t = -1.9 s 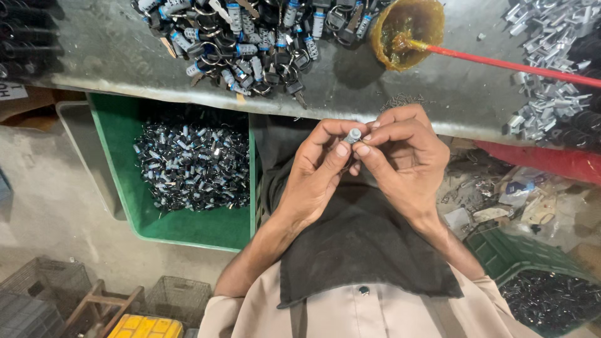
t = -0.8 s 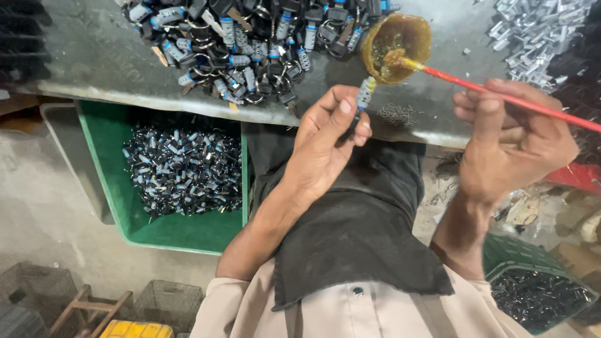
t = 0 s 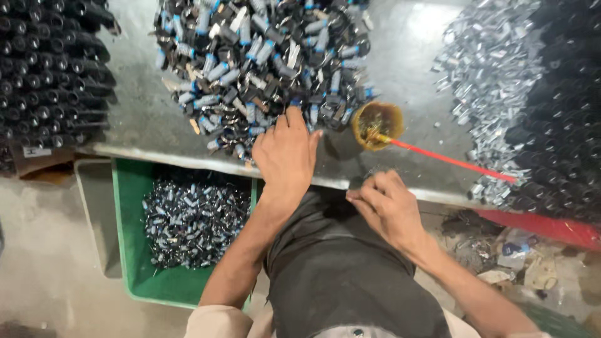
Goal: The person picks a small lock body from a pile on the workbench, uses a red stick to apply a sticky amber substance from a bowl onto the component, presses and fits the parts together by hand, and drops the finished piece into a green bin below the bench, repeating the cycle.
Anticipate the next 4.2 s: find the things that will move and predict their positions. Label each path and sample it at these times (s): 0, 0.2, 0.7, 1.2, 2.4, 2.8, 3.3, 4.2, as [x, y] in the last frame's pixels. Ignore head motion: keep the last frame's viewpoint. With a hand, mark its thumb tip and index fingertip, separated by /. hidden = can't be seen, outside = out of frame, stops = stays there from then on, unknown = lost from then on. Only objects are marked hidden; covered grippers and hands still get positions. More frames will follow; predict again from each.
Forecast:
red applicator stick: [444, 159] [444, 159] [444, 159] [444, 159] [451, 159] [469, 166] [442, 167] [442, 167]
grey-blue lock cylinder with keys: hidden hidden [253, 160] [346, 206] [353, 163] [358, 156] hidden hidden
left hand: [318, 137]/[298, 130] [309, 146]/[303, 137] [266, 165]/[267, 144] [338, 212]/[341, 200] [341, 176]/[347, 167] [339, 166]/[351, 160] [244, 222]/[243, 216] [330, 182]/[332, 180]
right hand: [352, 200]/[353, 191] [360, 210]/[363, 204] [369, 209]/[372, 209] [353, 218]/[362, 213] [442, 159]/[453, 149] [468, 158]/[467, 157] [367, 193]/[368, 169] [360, 205]/[364, 197]

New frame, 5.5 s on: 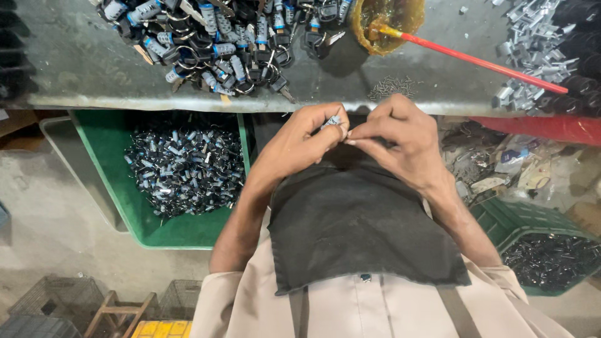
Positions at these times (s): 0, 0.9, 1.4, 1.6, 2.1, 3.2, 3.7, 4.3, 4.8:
grey-blue lock cylinder with keys: [332, 123] [333, 93] [351, 112] [351, 116] [352, 103] hidden hidden hidden hidden
grey-blue lock cylinder with keys: hidden hidden hidden hidden hidden hidden hidden [288, 26] [334, 110]
left hand: [341, 129]/[342, 135] [343, 93]/[341, 86] [346, 123]/[353, 107] [344, 128]/[352, 113] [339, 117]/[350, 101] [249, 174]/[249, 157] outside [288, 41]/[281, 21] [332, 120]/[341, 97]
right hand: [355, 141]/[357, 132] [384, 107]/[389, 113] [360, 123]/[371, 115] [360, 124]/[372, 119] [430, 85]/[458, 49] [357, 119]/[356, 88] [344, 118]/[342, 100] [377, 118]/[385, 119] [359, 125]/[369, 118]

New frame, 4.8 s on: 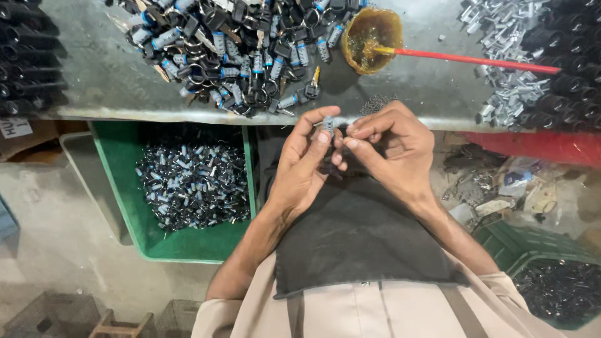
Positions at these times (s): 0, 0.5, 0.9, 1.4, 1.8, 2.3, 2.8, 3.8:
red applicator stick: [468, 59] [468, 59] [468, 59] [480, 72] [458, 61] stops
grey-blue lock cylinder with keys: [329, 125] [342, 132] [342, 119] [353, 77] [273, 167] hidden hidden hidden
grey-blue lock cylinder with keys: [288, 101] [288, 101] [288, 101] [288, 101] [288, 101] [291, 102] [267, 116] [333, 135]
left hand: [327, 134]/[336, 114] [333, 142]/[345, 127] [331, 134]/[338, 119] [333, 88]/[349, 81] [271, 170]/[287, 158] [290, 120]/[282, 104] [265, 119]/[273, 120] [327, 147]/[338, 128]
right hand: [352, 140]/[361, 133] [352, 140]/[360, 135] [419, 104]/[454, 70] [483, 61]/[478, 61] [396, 109]/[395, 96] [357, 125]/[361, 101] [354, 126]/[360, 103] [347, 147]/[355, 140]

